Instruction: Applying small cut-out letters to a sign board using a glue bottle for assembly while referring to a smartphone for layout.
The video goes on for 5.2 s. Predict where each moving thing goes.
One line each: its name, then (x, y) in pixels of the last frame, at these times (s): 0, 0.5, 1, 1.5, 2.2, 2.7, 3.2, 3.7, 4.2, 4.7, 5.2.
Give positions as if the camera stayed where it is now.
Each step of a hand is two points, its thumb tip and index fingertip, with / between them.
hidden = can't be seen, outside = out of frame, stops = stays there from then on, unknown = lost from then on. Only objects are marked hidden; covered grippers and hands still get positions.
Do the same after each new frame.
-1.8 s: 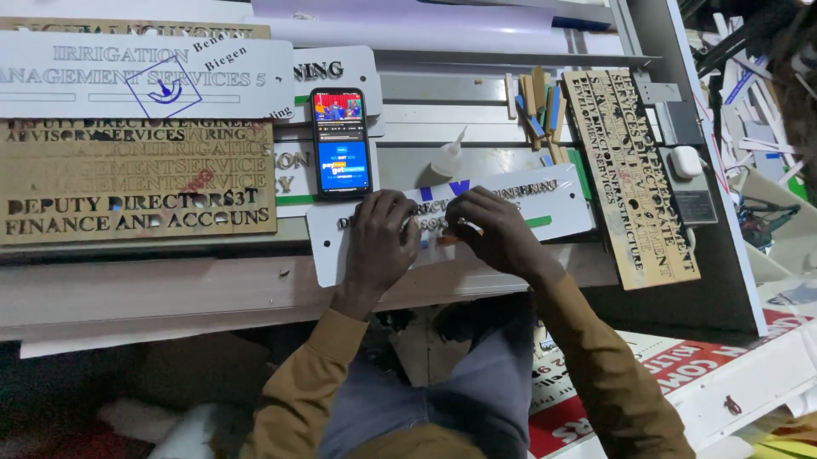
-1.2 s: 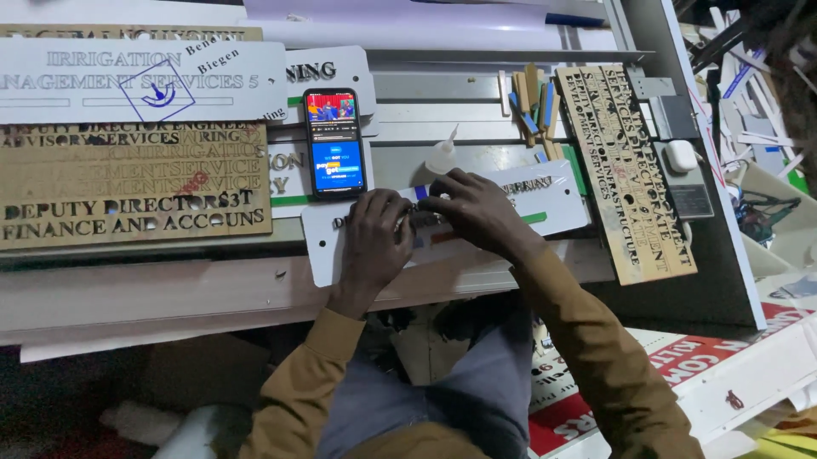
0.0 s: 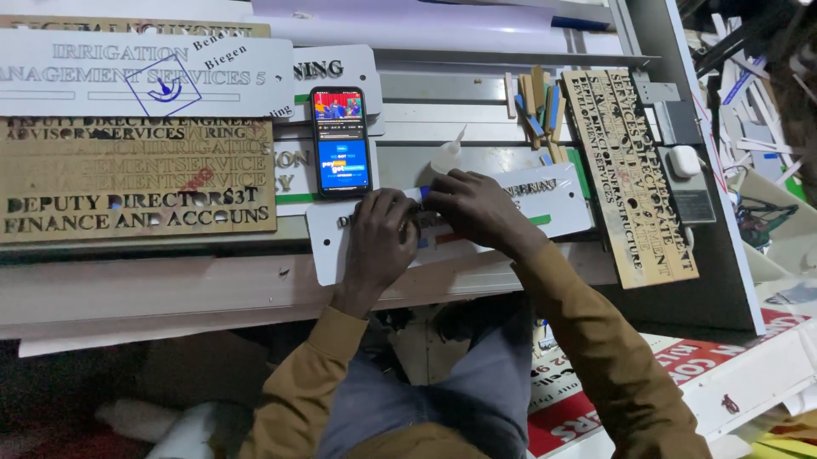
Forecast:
left hand: (409, 223)/(415, 208) (411, 227)/(413, 206) (414, 219)/(417, 211) (422, 211)/(430, 204) (424, 215)/(431, 204) (419, 209)/(423, 198) (424, 197)/(403, 198) (420, 215)/(423, 213) (416, 216)/(425, 207) (423, 212)/(431, 205) (423, 212)/(429, 205)
right hand: (430, 206)/(422, 209) (426, 210)/(422, 202) (473, 215)/(475, 214) (478, 189)/(471, 189) stops

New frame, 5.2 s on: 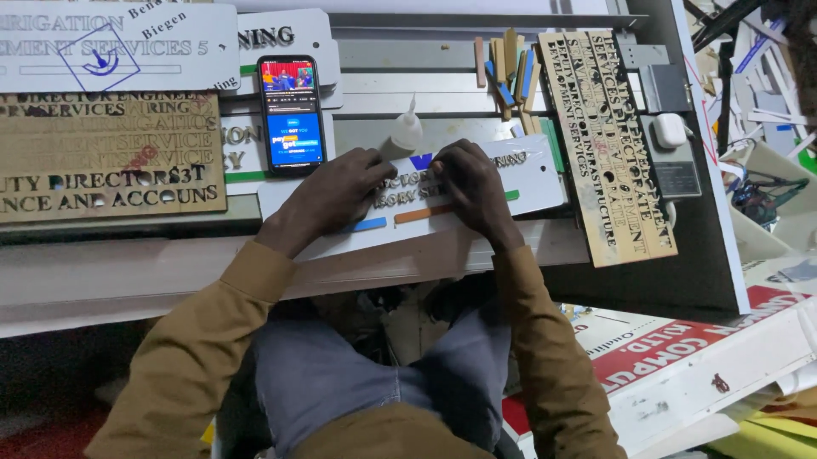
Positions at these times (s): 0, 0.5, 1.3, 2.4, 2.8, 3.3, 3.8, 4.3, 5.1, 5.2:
right hand: (434, 165)/(432, 167) (432, 164)/(430, 166) (429, 164)/(429, 166) (426, 172)/(417, 163) (423, 177)/(421, 162) (423, 171)/(422, 163) stops

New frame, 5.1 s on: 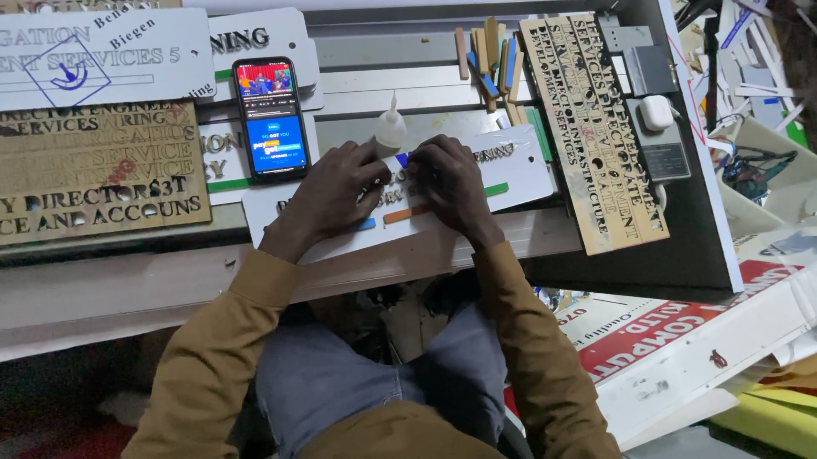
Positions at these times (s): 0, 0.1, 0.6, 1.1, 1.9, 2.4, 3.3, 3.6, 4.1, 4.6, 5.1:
left hand: (379, 190)/(383, 183) (381, 187)/(382, 184) (377, 176)/(374, 178) (381, 187)/(378, 185) (391, 168)/(388, 174) (385, 221)/(383, 214) (374, 190)/(376, 180) stops
right hand: (415, 170)/(409, 162) (416, 171)/(409, 162) (415, 171)/(408, 162) (414, 172)/(409, 163) (414, 170)/(409, 162) (411, 171)/(409, 162) (406, 178)/(401, 164) (388, 178)/(379, 171) (384, 177)/(388, 173) (400, 164)/(399, 167) (410, 199)/(414, 202)

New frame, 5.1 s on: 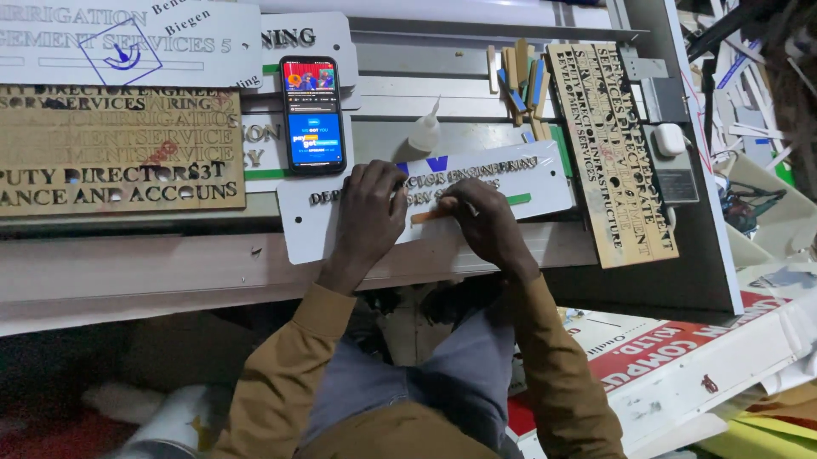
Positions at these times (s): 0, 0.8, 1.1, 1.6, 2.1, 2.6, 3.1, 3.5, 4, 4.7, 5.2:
right hand: (440, 201)/(444, 205) (421, 181)/(413, 176) (417, 182)/(416, 171) (442, 189)/(442, 186) (431, 176)/(428, 179) (431, 174)/(425, 180) (431, 179)/(429, 180) (431, 182)/(430, 179) (427, 177)/(420, 178) (425, 182)/(428, 179) (445, 184)/(440, 183)

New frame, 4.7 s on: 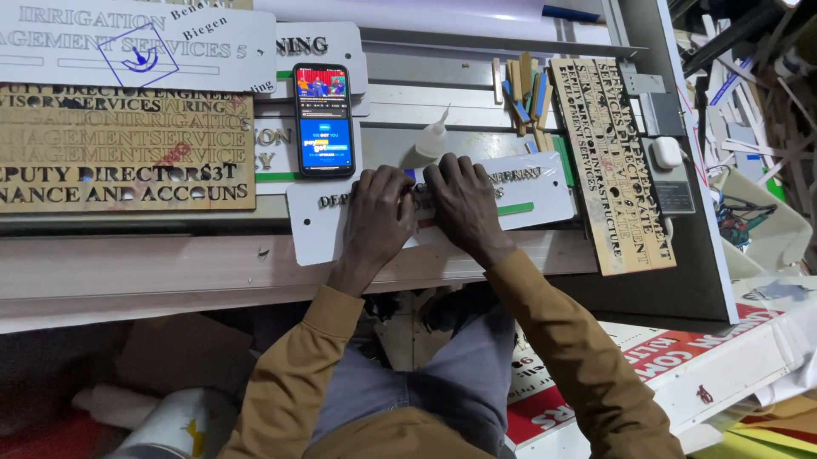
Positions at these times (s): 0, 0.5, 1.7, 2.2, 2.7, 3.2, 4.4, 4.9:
left hand: (408, 197)/(413, 185) (409, 197)/(413, 186) (409, 194)/(413, 186) (411, 195)/(414, 186) (415, 196)/(417, 188) (414, 196)/(417, 186) (393, 204)/(396, 194) (400, 195)/(410, 188)
right hand: (432, 188)/(436, 185) (453, 190)/(448, 189) (445, 192)/(440, 179) (443, 192)/(441, 188) (445, 193)/(444, 187) (447, 196)/(447, 188) (446, 192)/(449, 185) (447, 188)/(447, 183)

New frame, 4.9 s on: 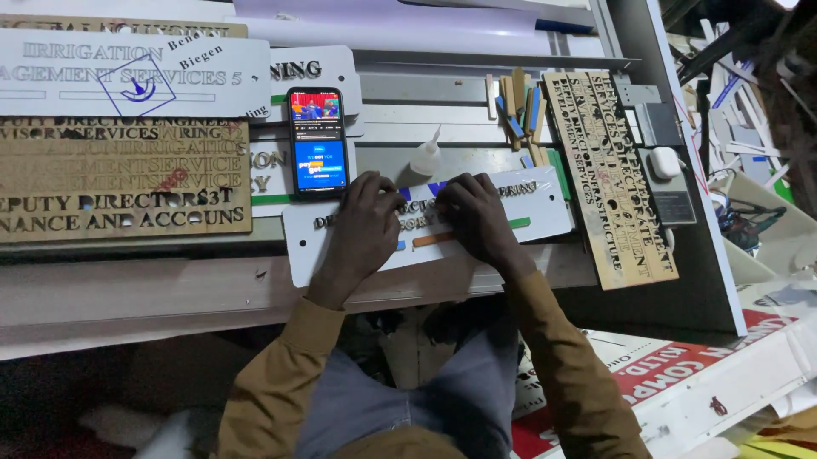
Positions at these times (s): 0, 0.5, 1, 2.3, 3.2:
small white glue bottle with nozzle: (426, 157) (426, 157) (426, 157) (426, 157) (422, 141)
left hand: (392, 214)/(402, 207) (378, 215)/(390, 210) (362, 217)/(371, 204) stops
right hand: (439, 206)/(438, 202) (438, 209)/(438, 201) (437, 206)/(439, 202) (436, 207)/(437, 204) (409, 146)/(429, 121)

